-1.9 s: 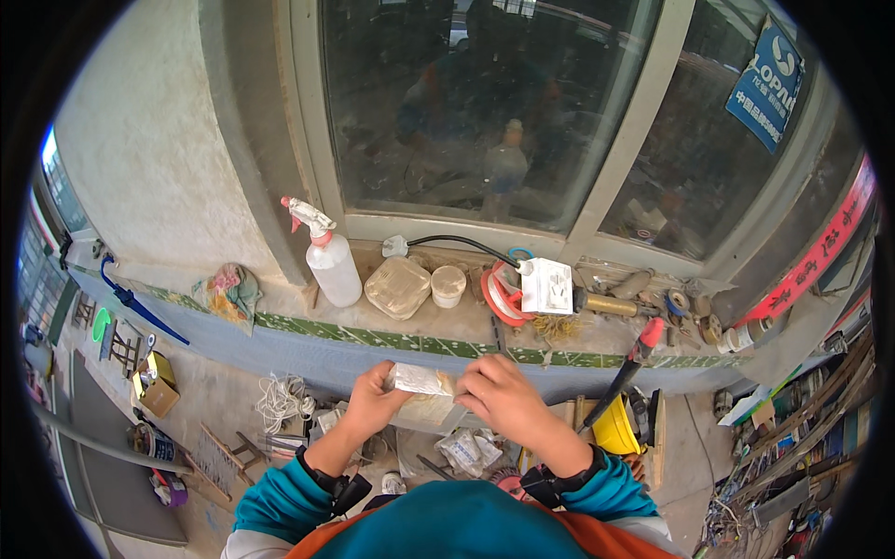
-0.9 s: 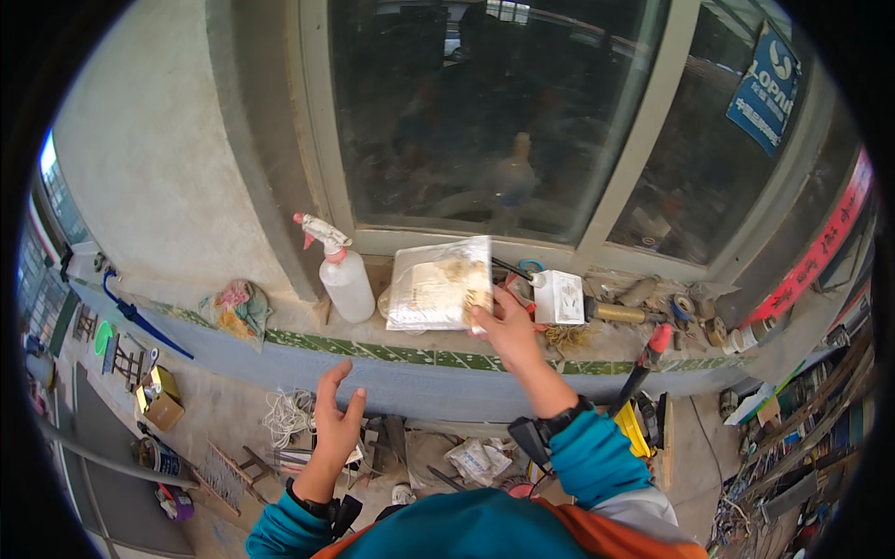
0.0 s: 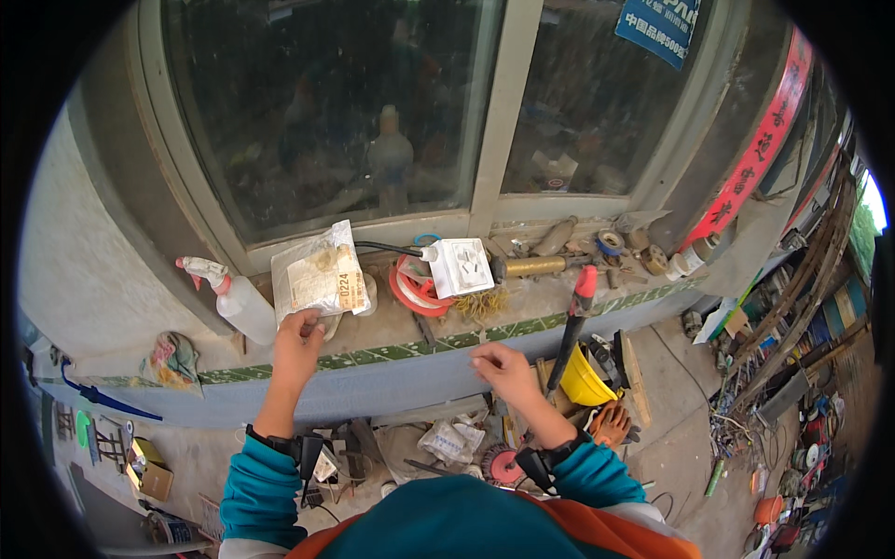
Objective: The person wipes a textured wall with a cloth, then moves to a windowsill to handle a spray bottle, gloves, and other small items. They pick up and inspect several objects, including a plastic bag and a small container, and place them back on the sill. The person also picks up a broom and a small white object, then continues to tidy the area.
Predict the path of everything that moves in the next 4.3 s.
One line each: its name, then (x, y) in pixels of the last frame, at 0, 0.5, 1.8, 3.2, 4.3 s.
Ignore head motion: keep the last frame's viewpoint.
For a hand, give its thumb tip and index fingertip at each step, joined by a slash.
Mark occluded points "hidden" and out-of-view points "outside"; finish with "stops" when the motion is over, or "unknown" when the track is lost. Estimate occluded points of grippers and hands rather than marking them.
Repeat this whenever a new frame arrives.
multicolored cleaning cloth: (173, 362) (173, 362) (173, 362) (227, 355) (227, 345)
left hand: (320, 330)/(315, 315) (324, 376)/(321, 368) (384, 516)/(375, 512) (261, 353)/(250, 331) (250, 350)/(241, 329)
right hand: (473, 360)/(471, 357) (522, 356)/(504, 360) (438, 417)/(423, 425) (448, 436)/(445, 437) (381, 402)/(379, 403)

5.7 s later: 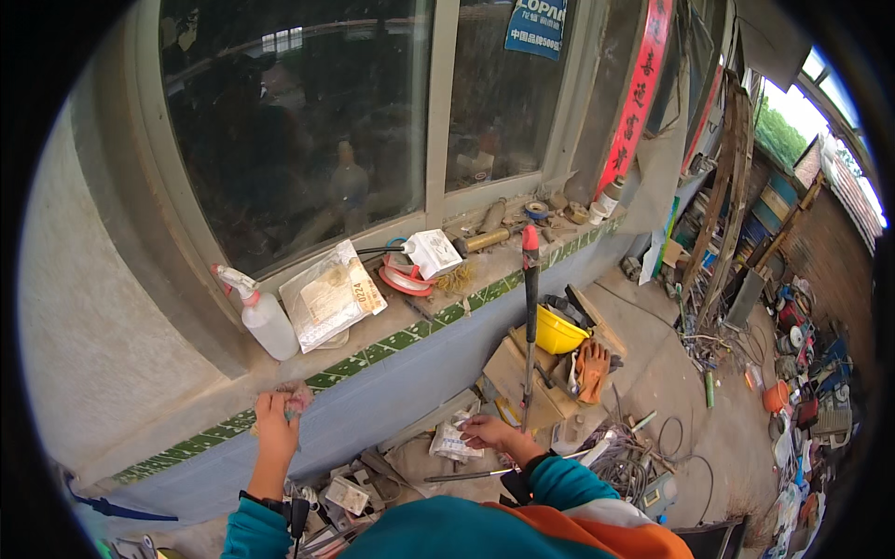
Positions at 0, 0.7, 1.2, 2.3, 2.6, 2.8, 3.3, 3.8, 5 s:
multicolored cleaning cloth: (287, 404) (339, 449) (280, 422) (146, 435) (161, 431) (185, 418) (288, 372) (340, 351) (315, 382)
left hand: (288, 415)/(283, 397) (348, 446)/(346, 433) (295, 507)/(278, 488) outside outside outside outside outside outside
right hand: (462, 425)/(458, 427) (425, 436)/(419, 426) (316, 424)/(291, 403) (153, 461)/(137, 451) (171, 455)/(155, 444) (199, 444)/(181, 431) (303, 400)/(279, 388) (357, 380)/(333, 365) (339, 394)/(327, 394)

